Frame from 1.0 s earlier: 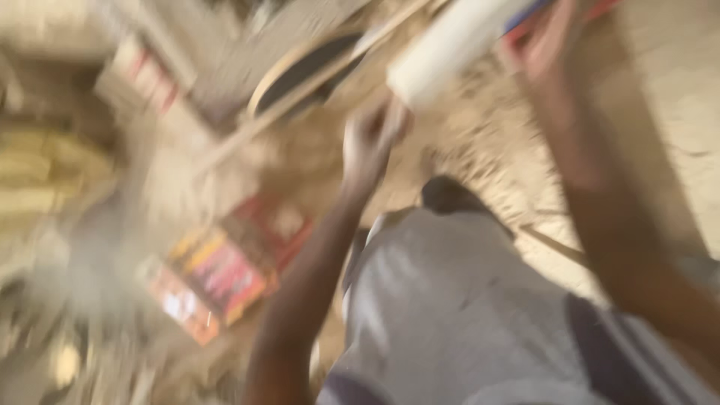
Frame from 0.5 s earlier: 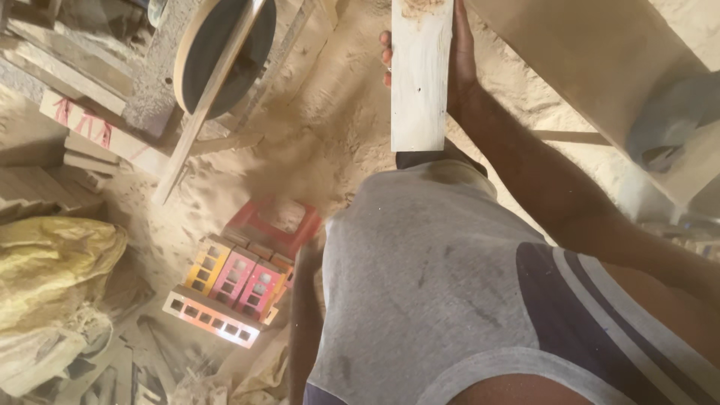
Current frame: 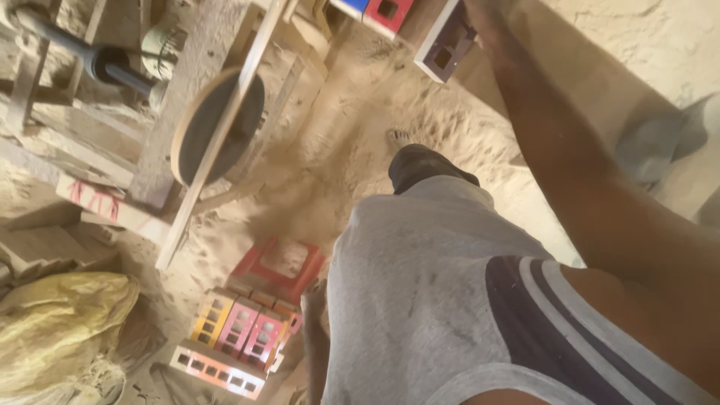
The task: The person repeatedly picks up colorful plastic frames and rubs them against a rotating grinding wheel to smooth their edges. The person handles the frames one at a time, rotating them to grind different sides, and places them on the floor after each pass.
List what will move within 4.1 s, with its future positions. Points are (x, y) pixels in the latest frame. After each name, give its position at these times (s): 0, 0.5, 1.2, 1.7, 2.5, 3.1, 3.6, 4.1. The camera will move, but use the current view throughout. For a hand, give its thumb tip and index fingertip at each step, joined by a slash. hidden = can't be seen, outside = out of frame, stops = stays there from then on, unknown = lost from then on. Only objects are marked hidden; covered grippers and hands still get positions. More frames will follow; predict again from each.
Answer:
dark purple frame with white side: (417, 65) (436, 4) hidden hidden outside stops
orange frame with square windows: (217, 372) (217, 372) (217, 372) (204, 367) (246, 243) (279, 154) (259, 199) (266, 178)
left hand: (330, 264)/(318, 263) (336, 228)/(324, 226) (256, 328)/(231, 339) (236, 361)/(211, 391) (306, 265)/(268, 272) (219, 140)/(235, 134) (182, 172)/(217, 161) (195, 151)/(239, 144)

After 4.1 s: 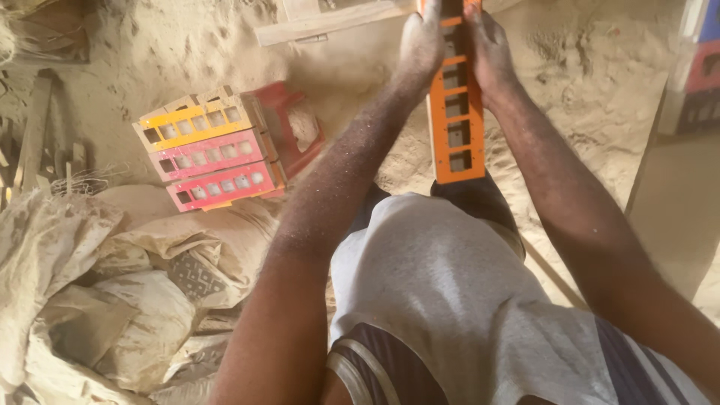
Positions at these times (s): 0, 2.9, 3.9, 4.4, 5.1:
orange frame with square windows: (456, 90) (623, 6) (398, 22) (498, 1) (552, 88)
left hand: outside/(457, 18) (527, 3)/outside outside/(331, 28) outside/(399, 21) (548, 46)/(523, 26)

